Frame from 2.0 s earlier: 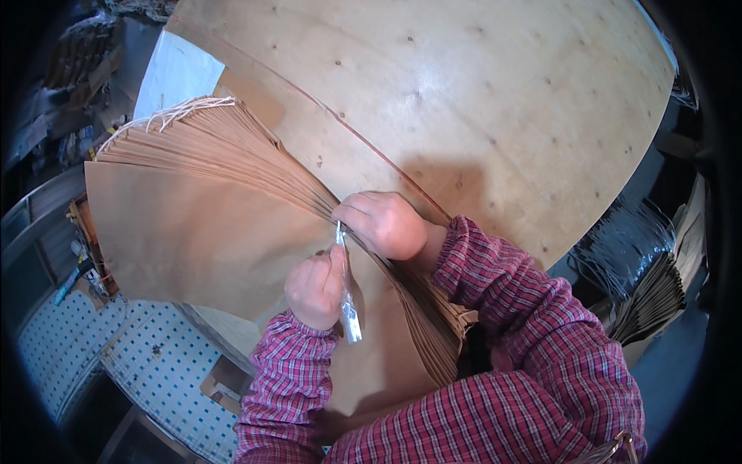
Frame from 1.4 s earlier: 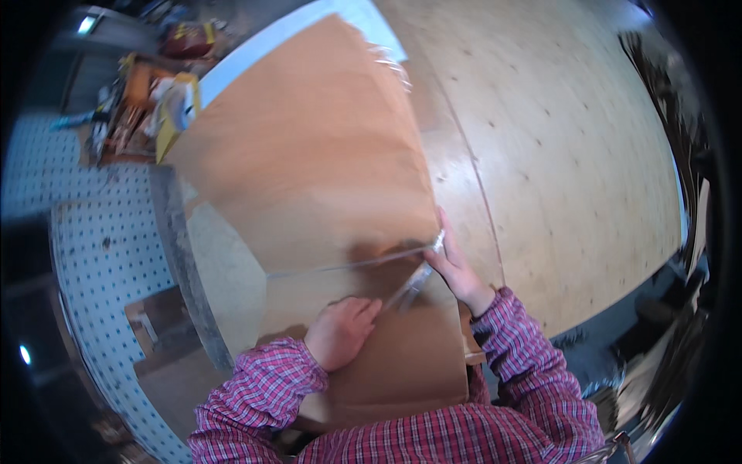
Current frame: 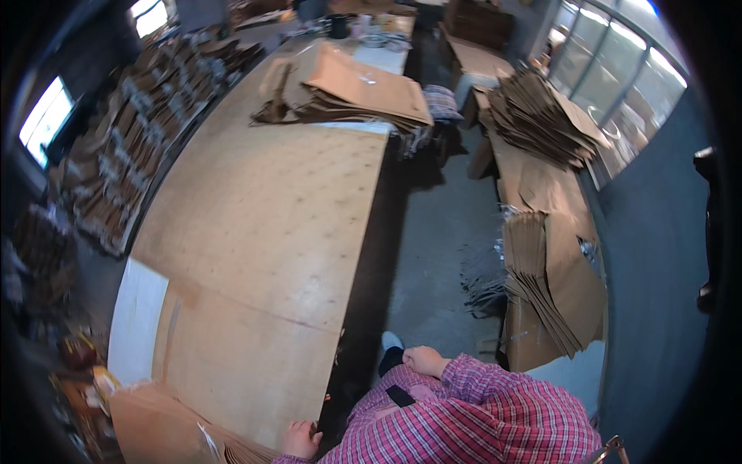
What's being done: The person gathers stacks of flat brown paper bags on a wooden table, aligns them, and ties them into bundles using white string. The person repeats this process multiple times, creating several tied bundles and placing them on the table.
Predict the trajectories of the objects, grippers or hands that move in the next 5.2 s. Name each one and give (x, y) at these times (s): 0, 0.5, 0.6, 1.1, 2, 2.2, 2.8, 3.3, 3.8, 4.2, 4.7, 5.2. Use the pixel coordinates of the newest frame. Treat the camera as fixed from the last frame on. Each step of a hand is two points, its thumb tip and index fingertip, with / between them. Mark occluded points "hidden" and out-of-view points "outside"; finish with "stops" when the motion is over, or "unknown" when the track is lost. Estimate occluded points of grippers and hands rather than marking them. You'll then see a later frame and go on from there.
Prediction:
long shiny plastic string: (364, 78) (364, 78) (364, 78) (364, 78) (325, 118) (352, 139) (270, 225) (251, 234) stops
thick stack of brown paper bags: (365, 93) (365, 93) (365, 93) (365, 93) (365, 93) (365, 93) (365, 93) (365, 93) (347, 100) (354, 104) (351, 100) (356, 127)
left hand: (316, 430)/(310, 422) (379, 337)/(371, 328) (376, 335)/(366, 327) (358, 235)/(350, 236) (341, 146)/(345, 149) (305, 171)/(316, 170) (189, 410)/(196, 399) (311, 250)/(292, 257) (304, 125)/(298, 130) (289, 133)/(290, 136) (353, 118)/(348, 117) (360, 131)/(354, 134)
right hand: (400, 361)/(408, 363) (464, 304)/(464, 307) (458, 287)/(458, 289) (398, 179)/(397, 181) (359, 148)/(354, 152) (375, 148)/(373, 150) (304, 139)/(300, 140) (341, 166)/(336, 167) (348, 108)/(344, 95) (355, 118)/(350, 110) (359, 82)/(357, 80) (361, 103)/(354, 97)

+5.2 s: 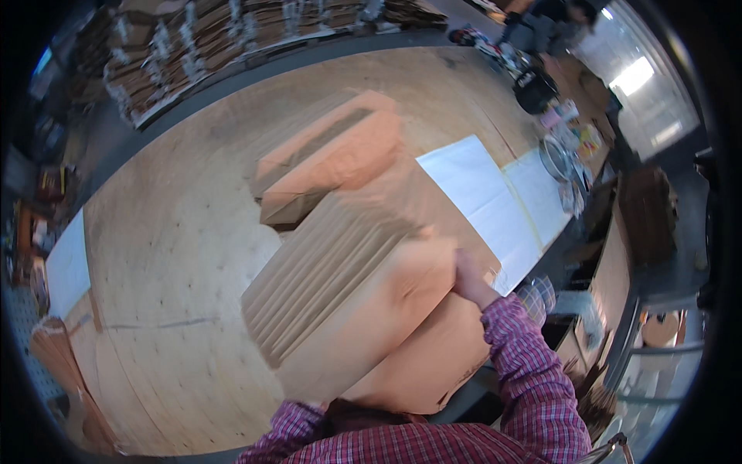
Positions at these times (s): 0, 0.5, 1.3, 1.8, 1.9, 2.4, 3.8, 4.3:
thick stack of brown paper bags: (383, 319) (350, 338) (160, 451) (183, 459) (178, 456) (155, 449) (163, 416) (162, 426)
left hand: (355, 364)/(352, 351) (303, 400)/(298, 385) (215, 462)/(209, 454) (139, 434)/(135, 429) (134, 430)/(133, 426) (132, 437)/(126, 433) (155, 442)/(118, 409) (154, 442)/(120, 413)
right hand: (433, 282)/(439, 254) (419, 333)/(442, 303) (179, 444)/(158, 433) (268, 458)/(259, 459) (246, 453)/(238, 455) (198, 445)/(189, 445) (273, 361)/(259, 312) (267, 345)/(250, 327)

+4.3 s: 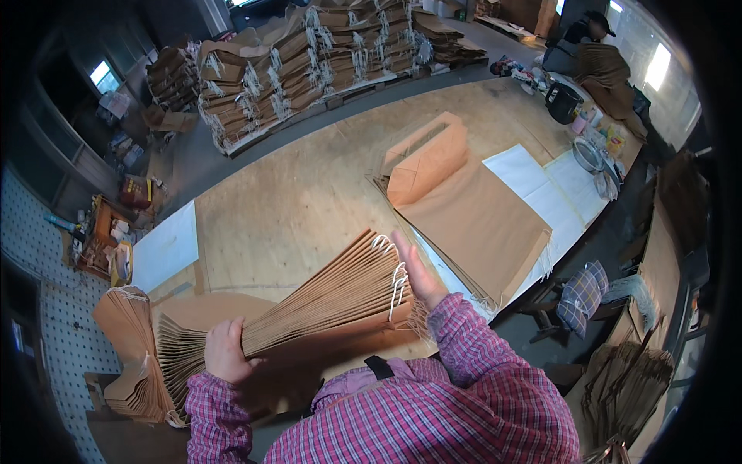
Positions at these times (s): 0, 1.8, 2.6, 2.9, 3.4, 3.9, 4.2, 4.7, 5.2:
thick stack of brown paper bags: (290, 325) (295, 323) (294, 323) (292, 323) (291, 329) (251, 343) (256, 342) (285, 362) (283, 347)
left hand: (261, 359)/(242, 319) (254, 357)/(240, 321) (254, 358)/(241, 323) (254, 358)/(242, 330) (255, 346)/(248, 340) (215, 362)/(210, 344) (205, 335)/(205, 330) (239, 367)/(238, 358) (245, 358)/(239, 339)
right hand: (400, 252)/(380, 254) (395, 278)/(394, 276) (391, 275)/(395, 269) (413, 258)/(403, 235) (384, 319)/(384, 242) (291, 322)/(292, 325) (287, 314)/(289, 315) (349, 354)/(342, 350) (322, 357)/(311, 338)

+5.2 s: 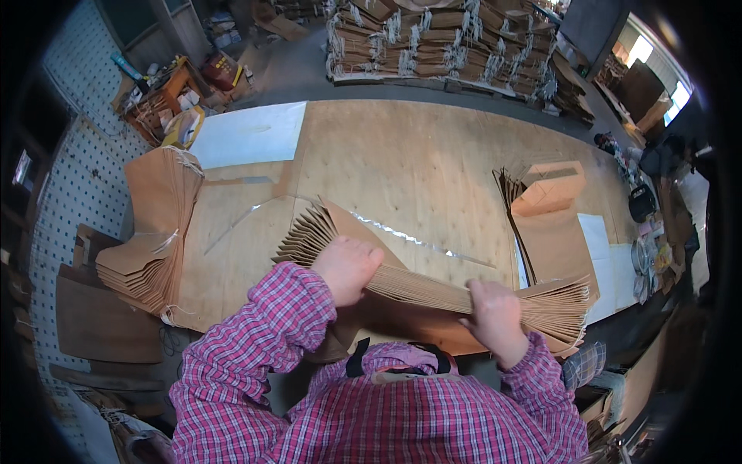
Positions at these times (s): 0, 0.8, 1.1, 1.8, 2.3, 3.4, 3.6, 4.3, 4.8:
thick stack of brown paper bags: (423, 292) (380, 288) (366, 288) (373, 288) (376, 288) (356, 286) stops
left hand: (360, 288)/(368, 265) (326, 351)/(295, 287) (276, 291)/(293, 253) (281, 224)/(311, 207) (258, 324)/(266, 325) (291, 335)/(288, 326) (291, 325)/(287, 310) (296, 302)/(291, 280) (298, 289)/(291, 275)
right hand: (456, 315)/(465, 294) (373, 297)/(390, 279) (375, 297)/(389, 282) (379, 296)/(391, 279) (375, 297)/(389, 276) stops

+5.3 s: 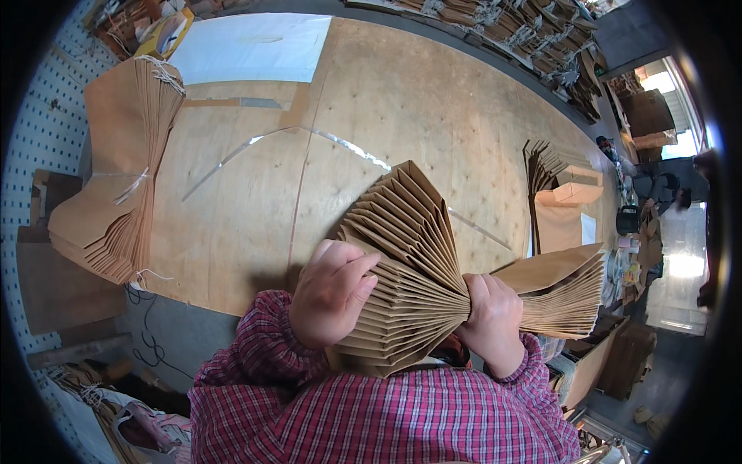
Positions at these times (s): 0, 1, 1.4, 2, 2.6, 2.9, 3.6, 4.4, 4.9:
thick stack of brown paper bags: (452, 297) (447, 296) (449, 295) (453, 296) (369, 309) (341, 284) (366, 189) (374, 220) (383, 206)
left hand: (372, 280)/(378, 252) (387, 240)/(385, 235) (405, 226)/(413, 199) (312, 314)/(310, 314) (310, 274)/(311, 276) (272, 209)/(282, 210) (312, 168)/(283, 176) (302, 277)/(279, 270) (357, 157)/(347, 113)
right hand: (444, 310)/(466, 282) (447, 310)/(465, 282) (447, 312)/(463, 289) (490, 332)/(502, 320) (417, 413)/(433, 402) outside (433, 212)/(443, 209) (437, 231)/(453, 218) (448, 172)/(484, 147)

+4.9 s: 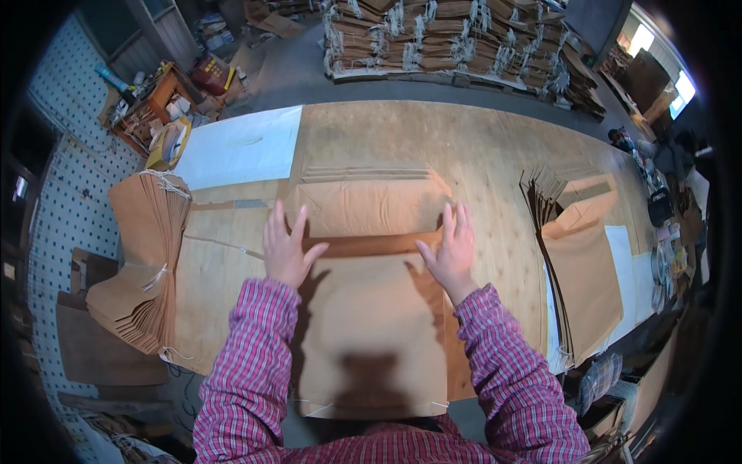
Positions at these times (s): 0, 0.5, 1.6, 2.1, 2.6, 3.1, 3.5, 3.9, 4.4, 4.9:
thick stack of brown paper bags: (371, 284) (374, 284) (360, 300) (370, 291) (371, 284) (338, 279) (311, 265) stops
smaller stack of brown paper bags: (580, 261) (580, 261) (580, 261) (580, 261) (580, 261) (580, 261) (580, 261) (569, 261) (564, 250) (578, 240)
left hand: (321, 245)/(300, 208) (341, 190)/(330, 170) (295, 323)/(287, 317) (317, 382)/(300, 353) (336, 405)/(336, 372) (404, 399)/(391, 370) (524, 354)/(527, 327) (528, 250)/(507, 245) (497, 238)/(490, 239) (498, 242)/(498, 245)
right hand: (419, 239)/(446, 203) (398, 193)/(413, 168) (426, 324)/(441, 300) (414, 387)/(426, 352) (405, 403)/(391, 381) unknown

